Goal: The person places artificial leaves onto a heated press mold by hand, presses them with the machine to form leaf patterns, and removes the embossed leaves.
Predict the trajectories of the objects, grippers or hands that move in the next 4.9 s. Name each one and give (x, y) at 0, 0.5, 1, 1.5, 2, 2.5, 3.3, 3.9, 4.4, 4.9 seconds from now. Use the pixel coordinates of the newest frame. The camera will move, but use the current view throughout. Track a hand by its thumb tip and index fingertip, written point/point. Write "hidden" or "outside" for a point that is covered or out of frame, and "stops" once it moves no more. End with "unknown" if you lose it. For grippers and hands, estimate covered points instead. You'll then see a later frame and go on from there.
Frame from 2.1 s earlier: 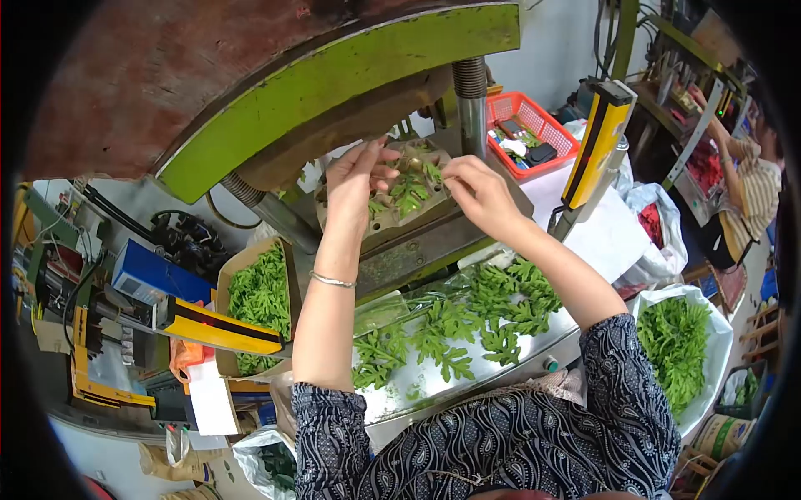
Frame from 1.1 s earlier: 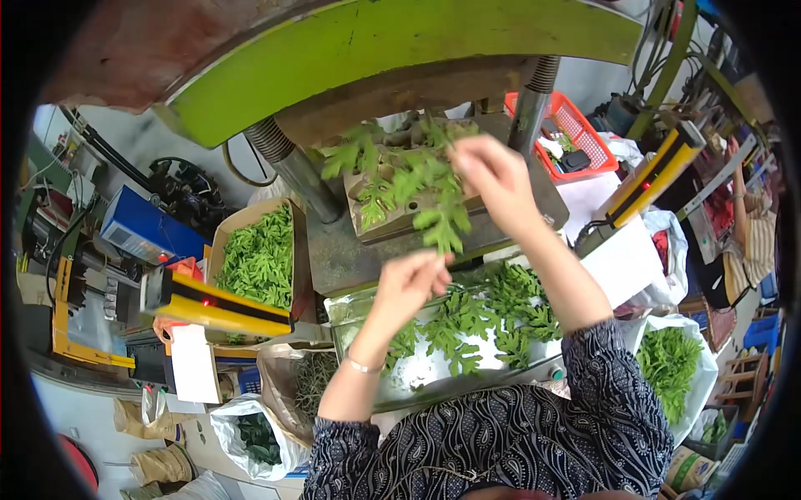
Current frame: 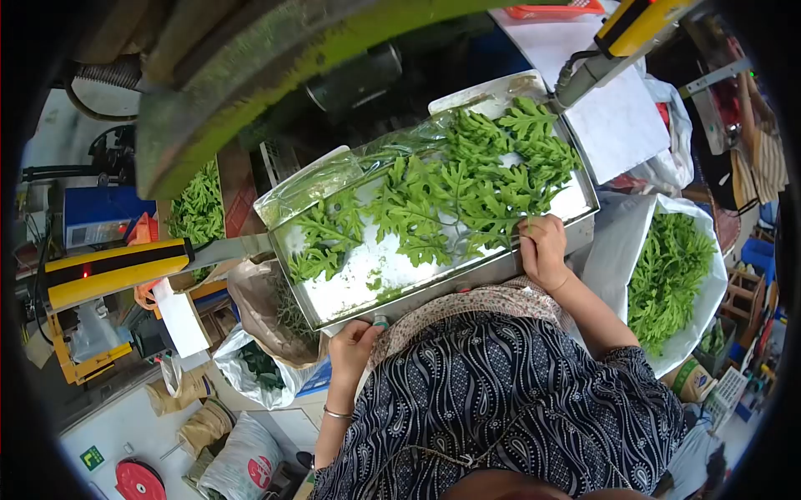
sprig of embossed green leaves: (423, 210) (423, 210) (441, 244) (474, 317) (469, 286) (492, 326) hidden hidden hidden hidden
thin green plastic runner stem: hidden hidden hidden (384, 298) (398, 257) (436, 312) (273, 314) hidden hidden hidden
green artificial leaf: hidden hidden hidden hidden hidden hidden hidden (415, 197) (396, 228) (409, 190)
left hand: (377, 329)/(371, 334) (378, 330)/(371, 328) (433, 286)/(433, 265) (384, 309)/(390, 296) (354, 251)/(356, 233) (431, 325)/(441, 297) (274, 321)/(272, 317) (376, 211)/(366, 210) (365, 231)/(362, 230) (374, 210)/(369, 197)
right hand: (523, 236)/(520, 231) (526, 236)/(525, 230) (491, 246)/(492, 236) (415, 336)/(398, 317) (440, 284)/(442, 301) (443, 317)/(458, 335) (721, 209)/(722, 213) (563, 213)/(566, 197) (390, 217)/(391, 208) (410, 178)/(414, 182)

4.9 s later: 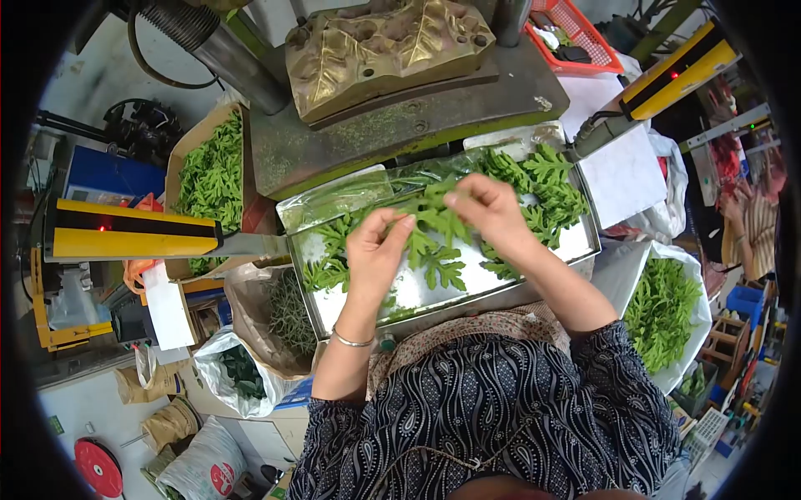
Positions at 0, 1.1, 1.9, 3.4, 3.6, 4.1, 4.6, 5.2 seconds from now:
green artificial leaf: (443, 215) (419, 73) (418, 37) stops
green artificial leaf: hidden hidden (370, 227) (381, 248) (345, 241) (357, 238) (377, 262) (311, 163)
left hand: (409, 228)/(406, 216) (421, 239)/(425, 229) (334, 219)/(333, 211) (355, 244)/(349, 227) (315, 238)/(309, 225) (323, 233)/(320, 219) (341, 254)/(343, 241) (330, 221)/(336, 212)
right hand: (451, 203)/(454, 207) (430, 41)/(433, 42) (400, 171)/(388, 163) (469, 325)/(451, 316) outside outside (443, 384)/(423, 382) (324, 126)/(319, 121)

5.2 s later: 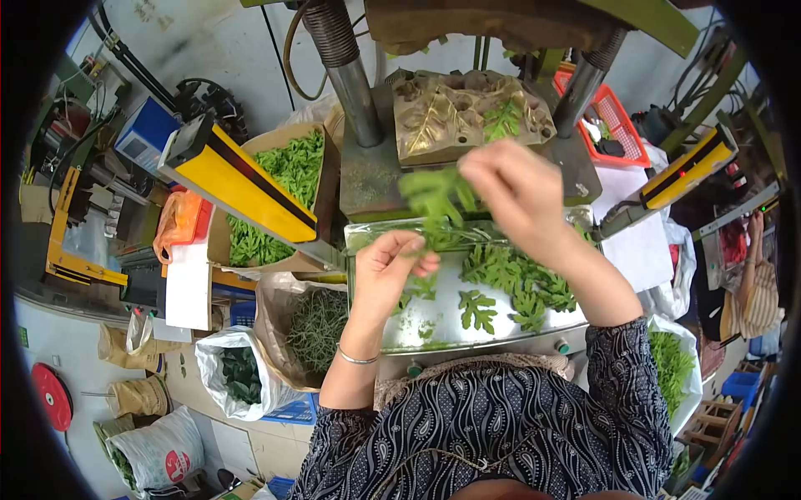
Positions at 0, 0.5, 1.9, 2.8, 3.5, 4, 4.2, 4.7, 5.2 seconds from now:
green artificial leaf: (437, 197) (420, 130) stops
green artificial leaf: hidden (428, 246) (432, 274) (442, 268) (442, 270) (454, 272) (463, 273) (476, 237) (463, 175)
left hand: (421, 246)/(428, 241) (409, 228)/(412, 221) (434, 256)/(428, 245) (435, 257)/(436, 247) (438, 254)/(437, 243) (451, 256)/(450, 245) (454, 257)/(454, 248) (461, 262)/(467, 253) (444, 251)/(444, 242)
right hand: (467, 177)/(466, 173) (435, 107)/(433, 98) (520, 269)/(526, 250) (544, 447)/(557, 448) (525, 313)/(525, 292) (464, 252)/(461, 256) (467, 243)/(468, 254) (489, 210)/(484, 211) (485, 169)/(483, 173)

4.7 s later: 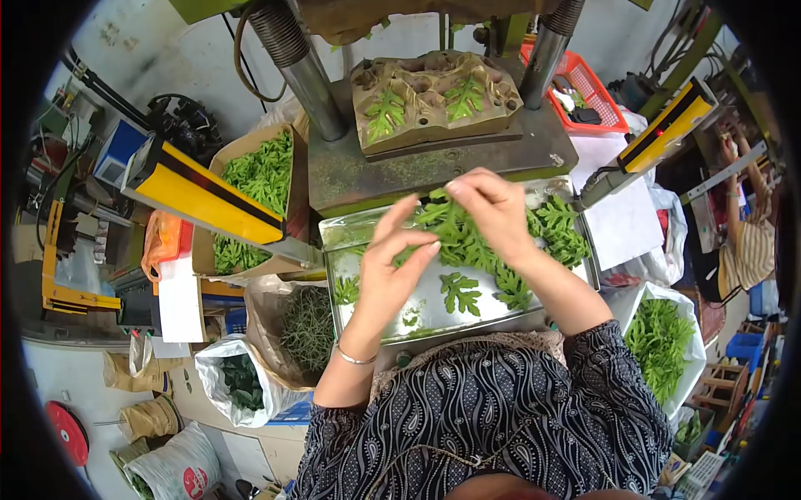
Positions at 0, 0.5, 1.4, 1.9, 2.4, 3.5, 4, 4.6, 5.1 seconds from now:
green artificial leaf: (444, 219) (423, 158) (402, 66) hidden hidden (454, 35) (454, 35) (454, 35) hidden
green artificial leaf: (411, 254) (425, 255) (401, 227) (447, 261) (465, 249) (488, 53) (480, 59) hidden hidden
left hand: (430, 246)/(434, 235) (410, 236)/(409, 227) (391, 211)/(389, 203) (423, 242)/(424, 232) (410, 231)/(409, 220) (435, 206)/(437, 195) (434, 202)/(438, 192) (425, 211)/(429, 199) (412, 208)/(415, 197)
right hand: (452, 189)/(447, 190) (442, 148)/(442, 152) (406, 84)/(403, 79) (445, 231)/(445, 229) (476, 246)/(478, 242) (497, 49)/(492, 45) (489, 68)/(479, 64) (431, 74)/(419, 70) (422, 64)/(416, 66)

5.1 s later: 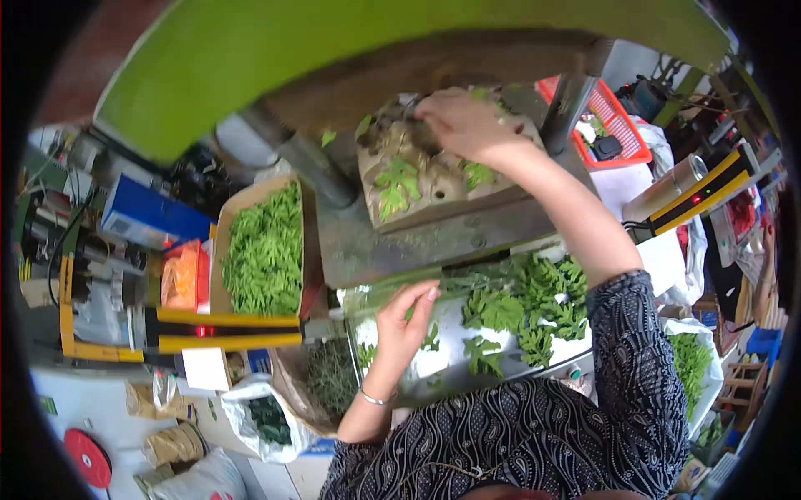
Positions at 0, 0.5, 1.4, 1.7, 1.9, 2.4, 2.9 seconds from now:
green artificial leaf: hidden (417, 347) (422, 328) (420, 327) (420, 331) (437, 318) (438, 320)
left hand: (433, 295)/(435, 283) (396, 366)/(396, 356) (405, 321)/(404, 313) (407, 321)/(406, 314) (405, 321)/(407, 313) (426, 322)/(424, 313) (429, 331)/(430, 319)

